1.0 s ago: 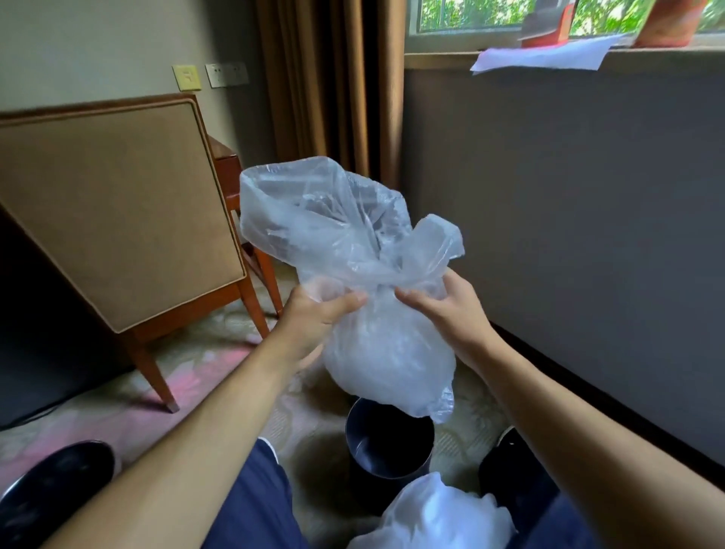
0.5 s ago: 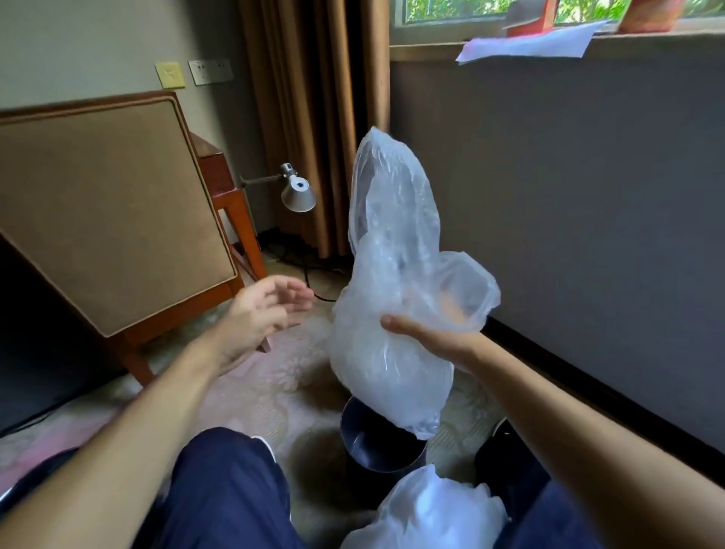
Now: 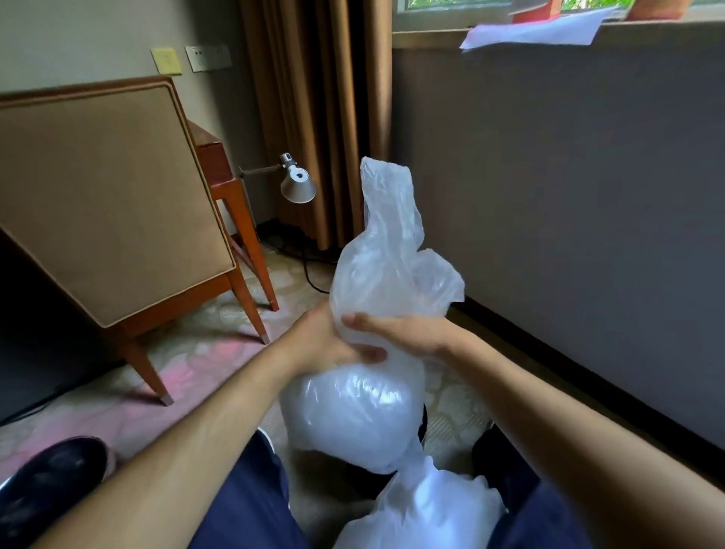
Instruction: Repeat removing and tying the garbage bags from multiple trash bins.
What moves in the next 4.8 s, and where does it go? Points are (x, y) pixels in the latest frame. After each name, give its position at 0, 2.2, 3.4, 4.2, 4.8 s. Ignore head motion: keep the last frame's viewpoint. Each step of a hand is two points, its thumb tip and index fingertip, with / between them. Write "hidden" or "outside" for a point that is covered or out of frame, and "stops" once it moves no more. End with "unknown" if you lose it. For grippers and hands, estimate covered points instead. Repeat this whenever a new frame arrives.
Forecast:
translucent white garbage bag: (365, 368) (315, 449) (343, 426) (325, 412) (338, 419)
left hand: (384, 359)/(384, 316) (337, 417)/(327, 401) (342, 381)/(365, 392) (373, 371)/(357, 380) (381, 373)/(368, 377)
right hand: (341, 311)/(347, 299) (399, 369)/(398, 364) (392, 376)/(420, 390) (375, 393)/(400, 425) (405, 402)/(392, 404)

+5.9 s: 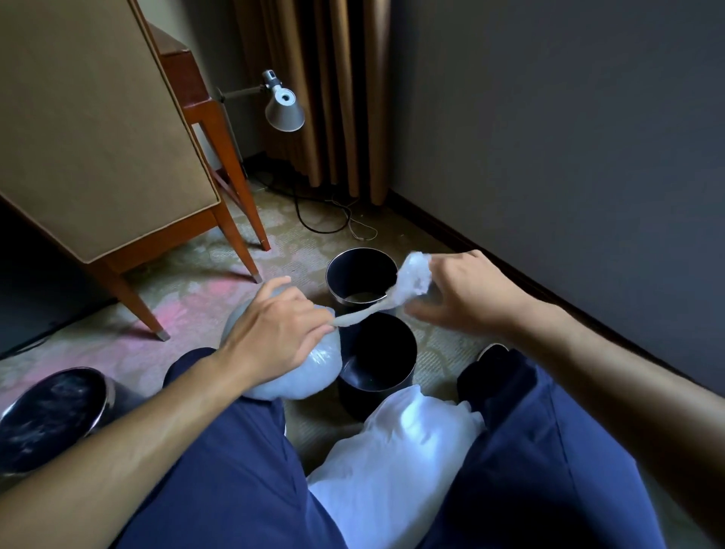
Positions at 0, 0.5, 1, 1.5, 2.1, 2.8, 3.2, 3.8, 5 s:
translucent white garbage bag: (292, 360) (330, 381) (303, 376) (328, 371) (303, 380) (313, 368) (303, 372) (309, 373) (313, 382)
left hand: (328, 319)/(320, 323) (361, 326)/(356, 333) (331, 318)/(326, 325) (329, 315)/(324, 267) (261, 333)/(260, 318) (275, 313)/(300, 304) (292, 325)/(301, 310) (293, 336)/(307, 308) (303, 329)/(307, 306)
right hand: (411, 304)/(437, 303) (396, 272)/(361, 275) (398, 308)/(436, 333) (363, 258)/(360, 291) (290, 286)/(293, 316) (314, 297)/(320, 329) (305, 313)/(316, 330) (312, 327)/(299, 333) (310, 322)/(309, 332)

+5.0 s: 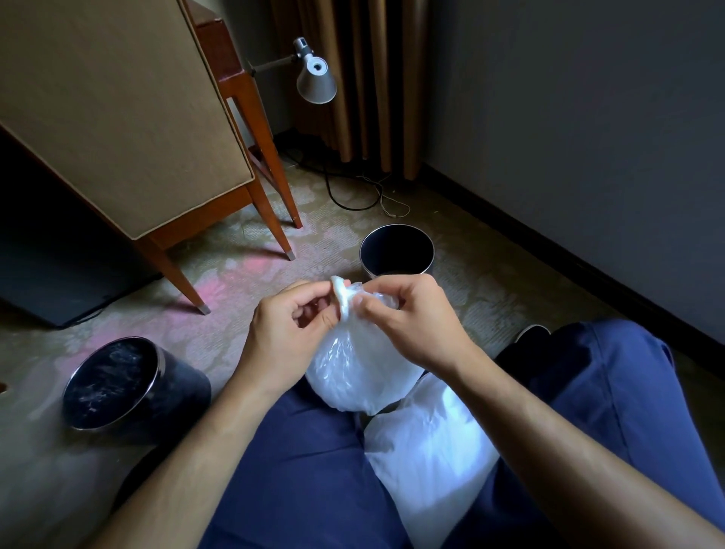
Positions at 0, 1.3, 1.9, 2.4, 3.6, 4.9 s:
translucent white garbage bag: (360, 358) (382, 353) (402, 277) (428, 298) (447, 364) (434, 168)
left hand: (350, 304)/(355, 280) (356, 304)/(357, 315) (380, 306)/(377, 321) (393, 310)/(375, 317) (365, 369)/(373, 375) (266, 210)/(276, 228)
right hand: (356, 297)/(354, 307) (369, 295)/(385, 311) (402, 301)/(414, 305) (413, 314)/(429, 318) (474, 336)/(478, 352) (427, 158)/(438, 162)

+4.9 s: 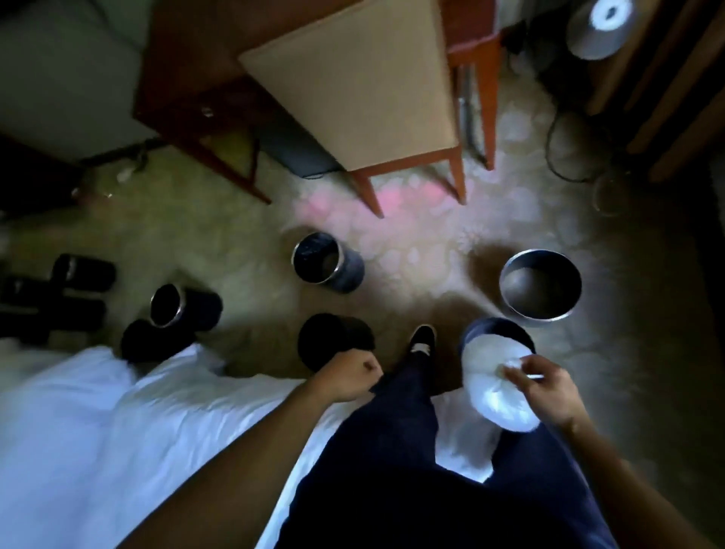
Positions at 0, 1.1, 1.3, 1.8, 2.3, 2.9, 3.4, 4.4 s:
translucent white garbage bag: (498, 380) (305, 241) (300, 214) (201, 191) (122, 205) (127, 160) (28, 168) outside
left hand: (375, 374)/(375, 384) (235, 327)/(241, 333) (223, 290)/(225, 294) (189, 287)/(192, 283) (160, 298)/(163, 297) (69, 237)/(75, 236) (44, 230)/(49, 231) outside
right hand: (500, 370)/(508, 376) (310, 236)/(317, 235) (306, 210)/(305, 208) (204, 186)/(208, 183) (127, 193)/(125, 186) (125, 150)/(128, 149) (30, 155)/(32, 153) outside

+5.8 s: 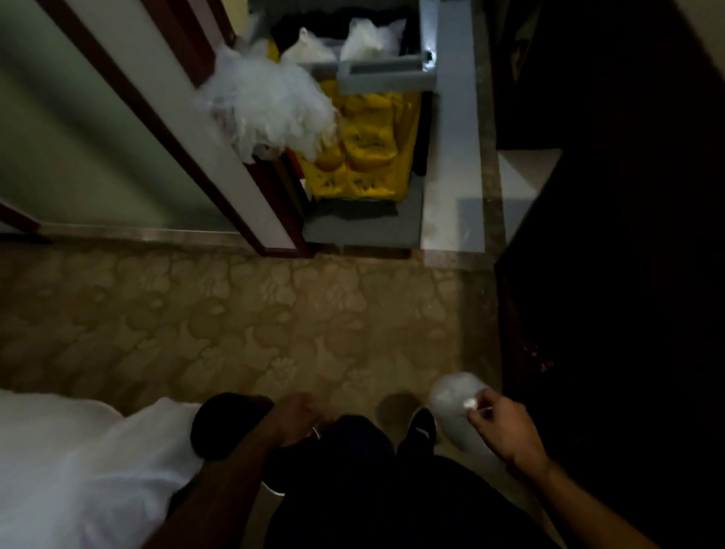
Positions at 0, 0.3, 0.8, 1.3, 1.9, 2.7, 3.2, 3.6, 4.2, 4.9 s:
translucent white garbage bag: (460, 408) (379, 268) (360, 129) outside (328, 14) hidden hidden hidden hidden hidden
left hand: (322, 412)/(318, 424) (287, 344)/(289, 350) (313, 199)/(315, 201) (305, 183)/(308, 178) (307, 194)/(308, 196) (339, 364)/(342, 359) (361, 513)/(366, 507) outside outside unknown
right hand: (463, 406)/(469, 407) (400, 268)/(404, 269) (375, 123)/(377, 121) outside (320, 18)/(331, 37) (224, 243)/(219, 241) (261, 430)/(263, 429) (236, 480)/(239, 481) outside outside

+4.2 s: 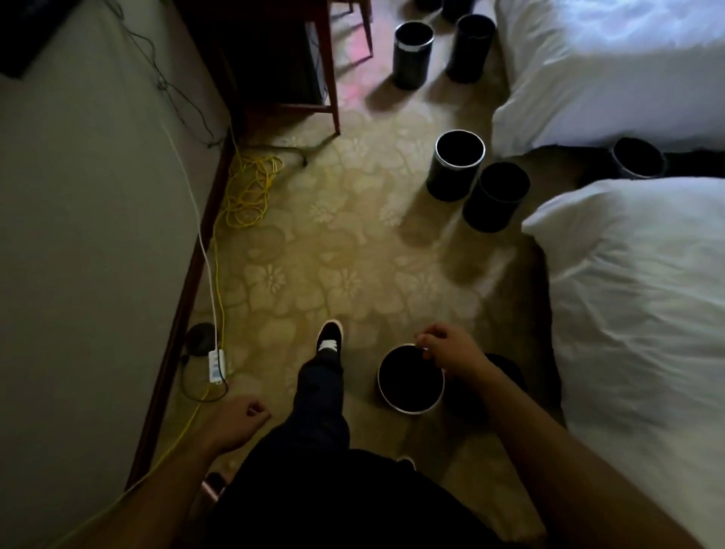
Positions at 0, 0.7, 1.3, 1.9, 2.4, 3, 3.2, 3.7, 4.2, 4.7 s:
left hand: (265, 418)/(264, 422) (334, 140)/(334, 148) (335, 57)/(335, 61) outside outside outside outside outside outside outside
right hand: (420, 339)/(417, 341) (430, 236)/(429, 241) (440, 43)/(437, 44) (461, 1)/(460, 3) outside outside outside outside outside outside

